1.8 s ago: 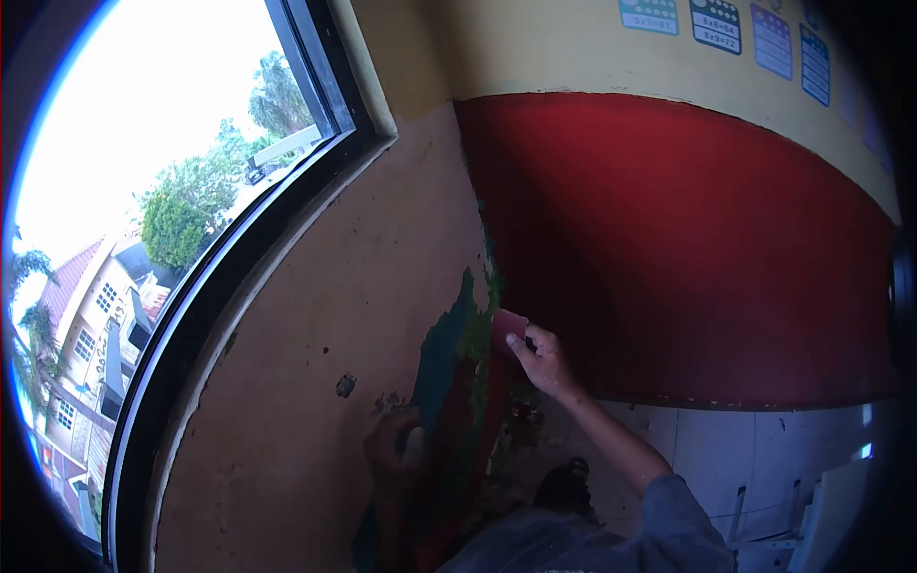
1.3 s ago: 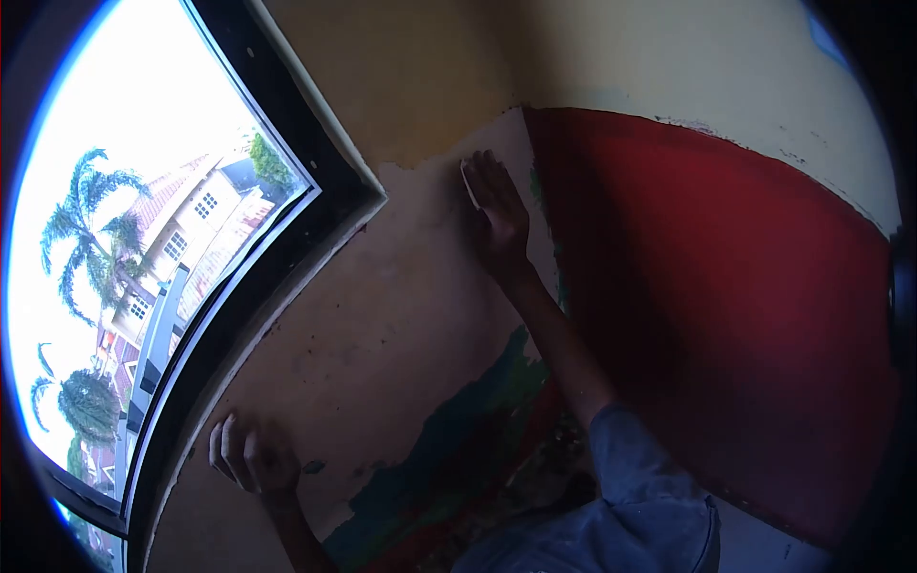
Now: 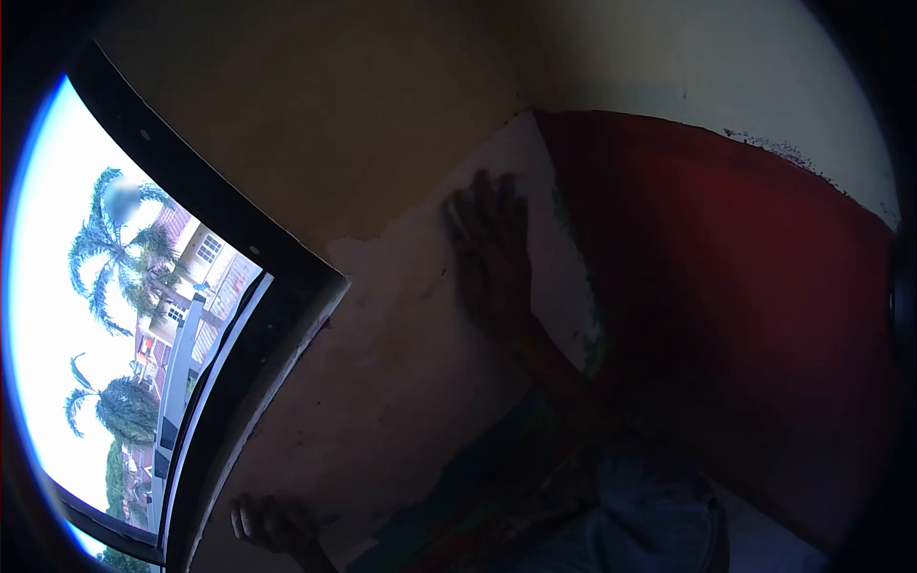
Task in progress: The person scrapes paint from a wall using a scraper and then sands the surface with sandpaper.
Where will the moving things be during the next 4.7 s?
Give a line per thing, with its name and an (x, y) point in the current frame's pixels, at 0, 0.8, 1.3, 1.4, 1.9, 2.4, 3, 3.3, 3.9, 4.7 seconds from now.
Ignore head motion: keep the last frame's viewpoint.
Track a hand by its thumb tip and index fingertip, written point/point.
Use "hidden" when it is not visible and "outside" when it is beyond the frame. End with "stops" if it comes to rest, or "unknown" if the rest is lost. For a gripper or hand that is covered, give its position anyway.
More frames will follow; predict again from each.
folded sandpaper sheet: (476, 215) (373, 298) (404, 245) (397, 276) (428, 252) (497, 212) (509, 210) (423, 267) (326, 394) (304, 340)
left hand: (281, 506)/(267, 501) (274, 501)/(265, 500) (276, 500)/(264, 497) (277, 504)/(266, 500) (276, 503)/(267, 497) (277, 500)/(266, 498) (278, 503)/(268, 499) (278, 502)/(268, 499) (281, 503)/(267, 499) (267, 533)/(248, 529)
right hand: (464, 238)/(455, 194) (390, 337)/(349, 320) (416, 290)/(375, 268) (420, 311)/(375, 300) (454, 259)/(422, 229) (488, 249)/(471, 211) (453, 295)/(439, 255) (420, 320)/(403, 299) (361, 425)/(321, 424) (308, 367)/(295, 325)

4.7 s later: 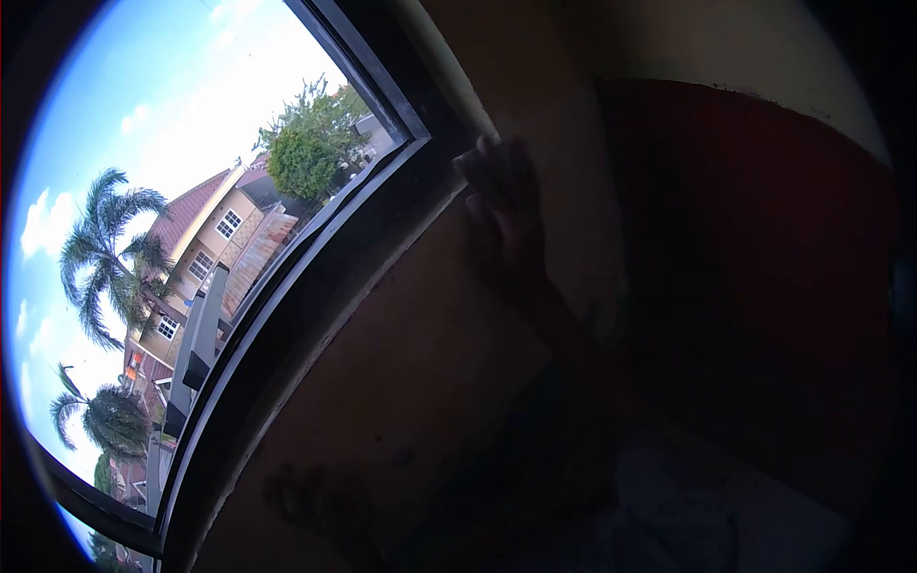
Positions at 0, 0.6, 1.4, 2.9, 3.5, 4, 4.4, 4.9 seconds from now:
folded sandpaper sheet: (484, 169) (415, 227) (501, 289) (405, 344) (475, 361) (561, 305) (599, 246) (535, 227)
left hand: (335, 477)/(312, 469) (341, 486)/(319, 476) (343, 499)/(311, 491) (346, 504)/(322, 499) (348, 475)/(320, 468) (411, 432)/(369, 426) (417, 418)/(384, 409) (421, 415)/(383, 406)
right hand: (479, 197)/(476, 158) (369, 316)/(340, 296) (480, 304)/(474, 270) (415, 373)/(381, 360) (485, 334)/(483, 303) (572, 284)/(574, 259) (591, 263)/(590, 238) (563, 220)/(564, 198)

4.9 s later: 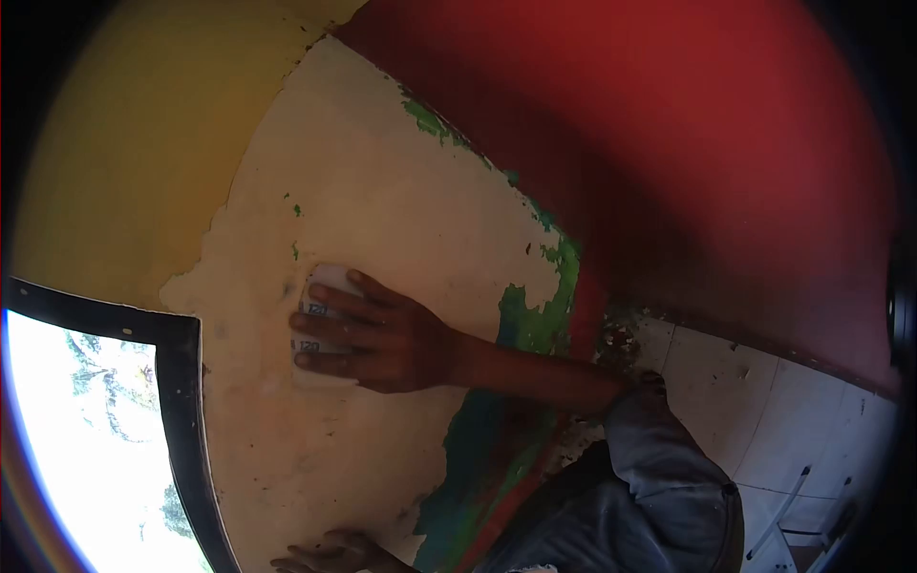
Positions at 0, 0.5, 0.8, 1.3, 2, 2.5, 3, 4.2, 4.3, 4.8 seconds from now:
folded sandpaper sheet: (328, 324) (474, 174) (393, 113) (468, 170) (412, 130) (537, 231) (549, 248) (563, 270) (526, 246) (545, 238)
left hand: (324, 535)/(287, 548) (317, 533)/(284, 549) (320, 534)/(285, 546) (322, 534)/(287, 546) (325, 530)/(288, 541) (331, 527)/(296, 541) (388, 384)/(356, 349) (475, 197)/(481, 150) (476, 198)/(483, 148) (503, 195)/(488, 144)
right hand: (369, 283)/(361, 243) (460, 182)/(460, 152) (364, 133)/(358, 105) (452, 180)/(449, 157) (392, 157)/(382, 124) (524, 238)/(524, 220) (539, 247)/(539, 234) (552, 263)/(553, 253) (514, 264)/(513, 253) (535, 259)/(533, 240)

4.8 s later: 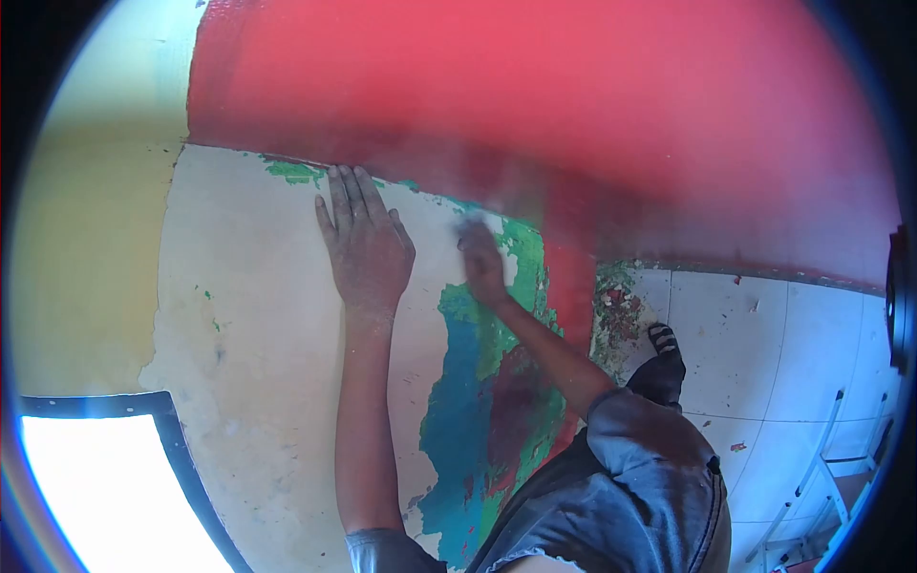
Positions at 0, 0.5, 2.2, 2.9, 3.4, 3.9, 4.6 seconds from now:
folded sandpaper sheet: (471, 229) (461, 228) (512, 254) (474, 246) (515, 294) (461, 300) (360, 352)
right hand: (467, 253)/(459, 235) (448, 245)/(444, 219) (485, 250)/(479, 236) (480, 266)/(477, 247) (501, 289)/(503, 272) (446, 317)/(442, 297) (367, 373)/(345, 359)

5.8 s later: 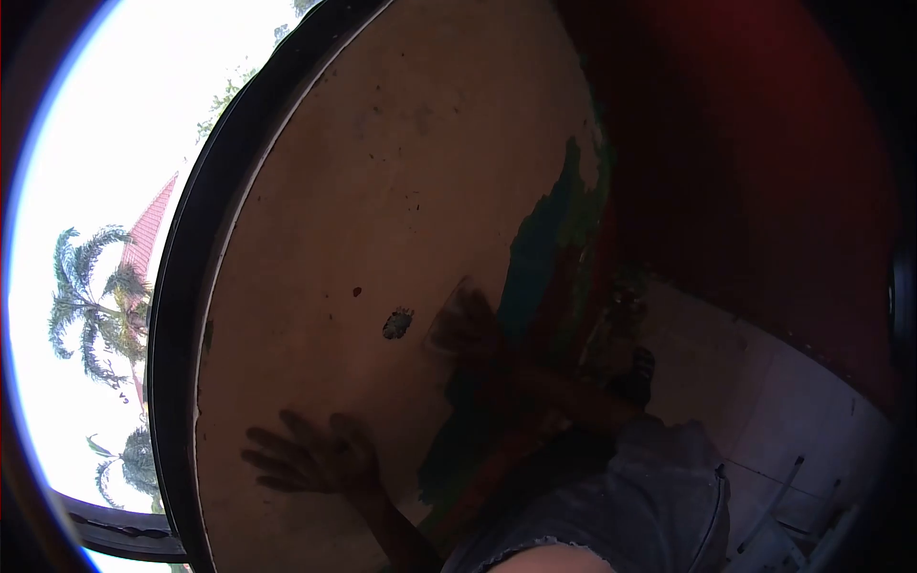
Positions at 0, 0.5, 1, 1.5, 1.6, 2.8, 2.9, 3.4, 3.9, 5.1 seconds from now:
folded sandpaper sheet: (454, 317) (522, 244) (470, 211) (369, 350) (378, 285) (220, 289) (260, 139) (186, 359) (204, 318) (527, 45)
right hand: (472, 301)/(459, 278) (506, 281)/(497, 258) (449, 265)/(438, 236) (380, 351)/(354, 339) (375, 307)/(352, 290) (246, 323)/(212, 302) (251, 262)/(224, 229) (225, 396)/(188, 389) (236, 325)/(194, 314) (529, 48)/(520, 31)

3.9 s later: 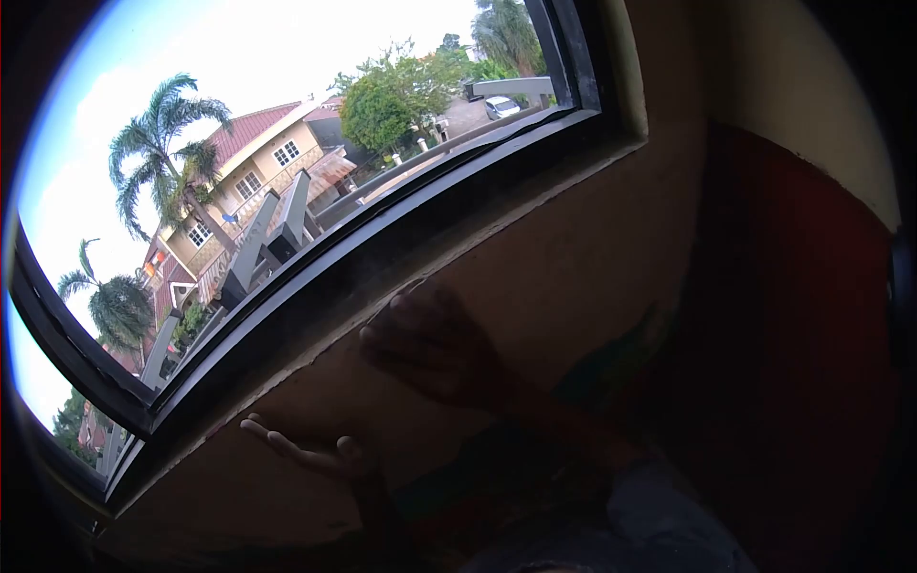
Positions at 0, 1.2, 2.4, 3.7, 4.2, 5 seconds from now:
folded sandpaper sheet: (398, 315) (668, 225) (715, 248) (646, 168) (699, 165) (563, 296)
left hand: (342, 435)/(264, 426) (638, 241)/(646, 185) (659, 272)/(670, 231) (578, 292)/(575, 278) (577, 283)/(573, 250) (428, 407)/(405, 365)
right hand: (423, 336)/(392, 307) (669, 229)/(669, 209) (718, 252)/(711, 244) (667, 152)/(666, 123) (669, 177)/(671, 154) (550, 315)/(562, 281)

